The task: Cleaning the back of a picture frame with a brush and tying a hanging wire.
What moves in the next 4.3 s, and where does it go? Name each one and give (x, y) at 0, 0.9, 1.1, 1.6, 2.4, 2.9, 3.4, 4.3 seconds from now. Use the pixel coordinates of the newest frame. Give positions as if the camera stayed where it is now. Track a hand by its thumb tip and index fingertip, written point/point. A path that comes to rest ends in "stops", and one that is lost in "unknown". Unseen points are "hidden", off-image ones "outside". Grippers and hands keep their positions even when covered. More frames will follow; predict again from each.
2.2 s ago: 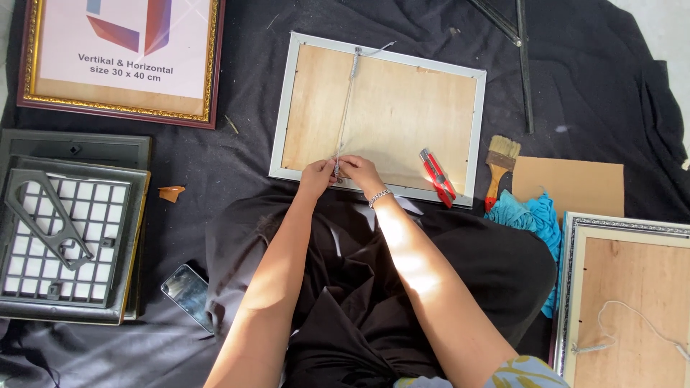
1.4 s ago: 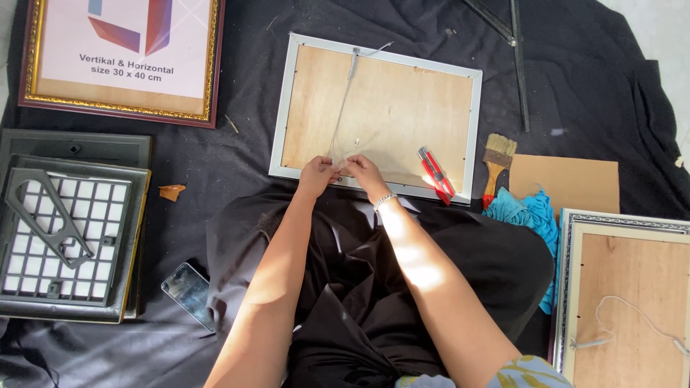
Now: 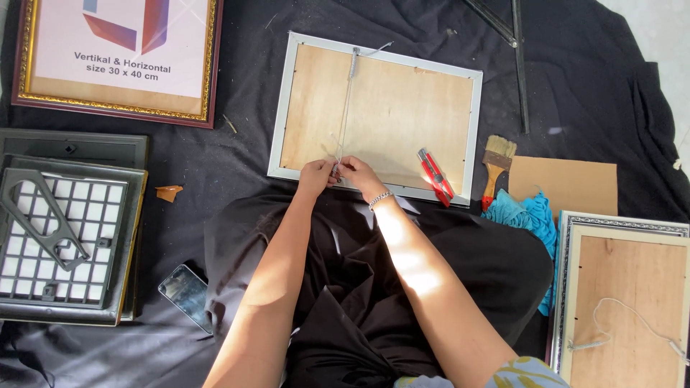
left hand: (332, 162)/(336, 167) (339, 166)/(340, 167) (335, 165)/(337, 165) (335, 164)/(338, 166) (343, 171)/(337, 164) (341, 168)/(341, 167) (332, 164)/(331, 163) (338, 174)/(338, 161)
right hand: (336, 164)/(335, 161) (335, 144)/(337, 140) (343, 145)/(347, 139) (339, 164)/(337, 153) (349, 155)/(343, 155) (344, 139)/(345, 134) (345, 166)/(339, 157) (348, 155)/(346, 157)

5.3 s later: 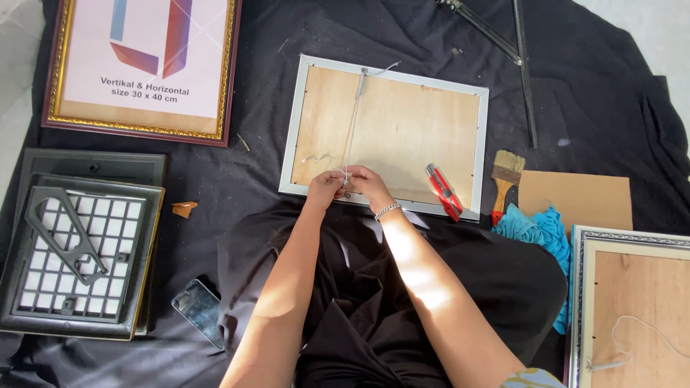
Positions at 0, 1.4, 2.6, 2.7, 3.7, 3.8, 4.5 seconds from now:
right hand: (348, 178)/(344, 168) (353, 168)/(354, 169) (361, 163)/(357, 165) (366, 163)/(361, 166) (342, 172)/(342, 169) (341, 171)/(341, 170) (365, 156)/(364, 156)

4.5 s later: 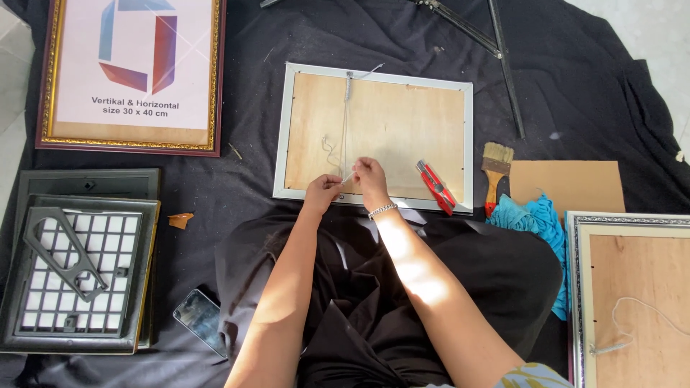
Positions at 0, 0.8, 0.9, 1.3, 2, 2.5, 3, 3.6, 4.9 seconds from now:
white hanging cord: (344, 140) (335, 130) (334, 132) (340, 140) (336, 141) (334, 143) (329, 145) (331, 144) (315, 148)
left hand: (342, 187)/(340, 181) (340, 184)/(337, 179) (340, 185)/(337, 179) (339, 187)/(339, 180) (341, 189)/(339, 183) (339, 184)/(338, 184) (314, 180)/(313, 175) (326, 180)/(321, 186) (310, 185)/(305, 162)
right hand: (358, 161)/(357, 160) (339, 158)/(321, 143) (339, 161)/(321, 148) (350, 176)/(348, 178) (356, 159)/(348, 175) (333, 130)/(336, 124) (420, 188)/(428, 178) (407, 184)/(409, 167) (436, 192)/(444, 183)

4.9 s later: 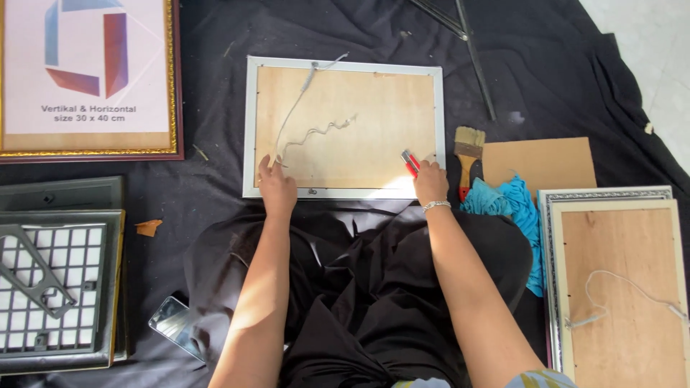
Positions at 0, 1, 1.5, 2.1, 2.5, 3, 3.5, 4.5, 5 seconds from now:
white picture frame with plywood back: (345, 128) (347, 132) (358, 137) (321, 113) (316, 106) (319, 111) (333, 112) (377, 132) (368, 115)
red utility knife: (418, 172) (481, 176) stops
left hand: (287, 179)/(280, 156) (256, 181)/(242, 169) (264, 171)/(258, 176) (244, 177)/(237, 187) (247, 178)/(238, 187) (257, 183)/(247, 189) (285, 178)/(279, 181) (299, 104)/(288, 106) (283, 109)/(281, 115)
right hand: (416, 178)/(423, 169) (434, 173)/(449, 169) (459, 162)/(461, 175) (431, 117)/(440, 124) (420, 110)/(432, 113) (415, 127)/(430, 116) (362, 172)/(366, 180) (421, 190)/(415, 191) (426, 178)/(422, 178)

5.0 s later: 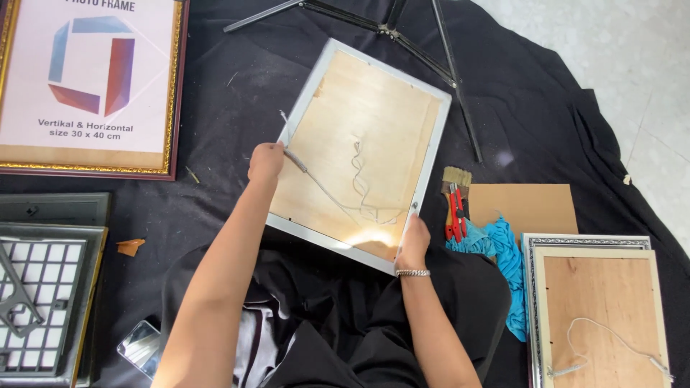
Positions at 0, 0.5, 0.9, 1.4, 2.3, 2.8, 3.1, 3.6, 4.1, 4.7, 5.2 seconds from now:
white picture frame with plywood back: (356, 154) (318, 161) (311, 176) (303, 179) (311, 162) (322, 158) (319, 160) (317, 160) (309, 163) stops
white hanging cord: (345, 210) (345, 210) (345, 210) (345, 210) (345, 210) (345, 210) (345, 210) (345, 210) (375, 175) (370, 171) (364, 178)
left hand: (277, 143)/(275, 149) (248, 166)/(246, 183) (271, 215)/(254, 213) (281, 225)/(265, 228) (320, 207)/(306, 214) (284, 203)/(278, 207) (287, 212)/(281, 214) (288, 217)/(282, 220) (340, 227)/(342, 220) (346, 232)/(338, 224) (325, 213)/(327, 210)
right hand: (411, 213)/(407, 213) (399, 170)/(399, 175) (391, 148)/(397, 154) (381, 140)/(388, 145) (408, 207)/(408, 210) (415, 210)/(422, 200) (413, 204)/(418, 195) (399, 212)/(408, 201) (350, 224)/(344, 219) (348, 225)/(347, 218) (354, 226)/(352, 223)

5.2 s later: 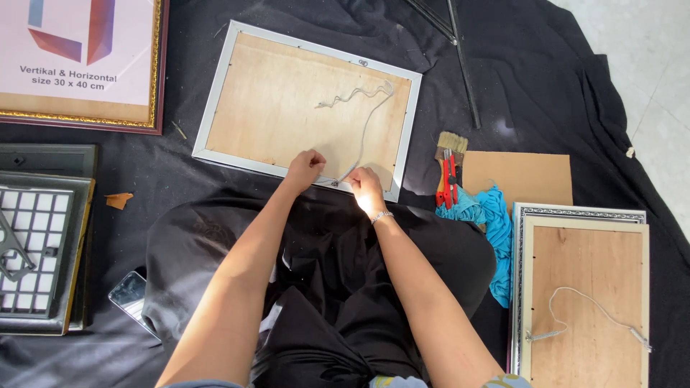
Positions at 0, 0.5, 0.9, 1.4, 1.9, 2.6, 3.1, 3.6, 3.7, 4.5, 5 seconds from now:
white hanging cord: (365, 124) (363, 123) (357, 112) (342, 110) (339, 102) (342, 110) stops
left hand: (323, 165)/(325, 162) (338, 180)/(334, 171) (334, 174)/(328, 171) (336, 175)/(338, 169) (331, 175)/(335, 167) (333, 174)/(333, 170) (333, 173)/(334, 169) (330, 172)/(336, 161) (328, 172)/(334, 152) (341, 185)/(342, 175) (337, 176)/(336, 175)

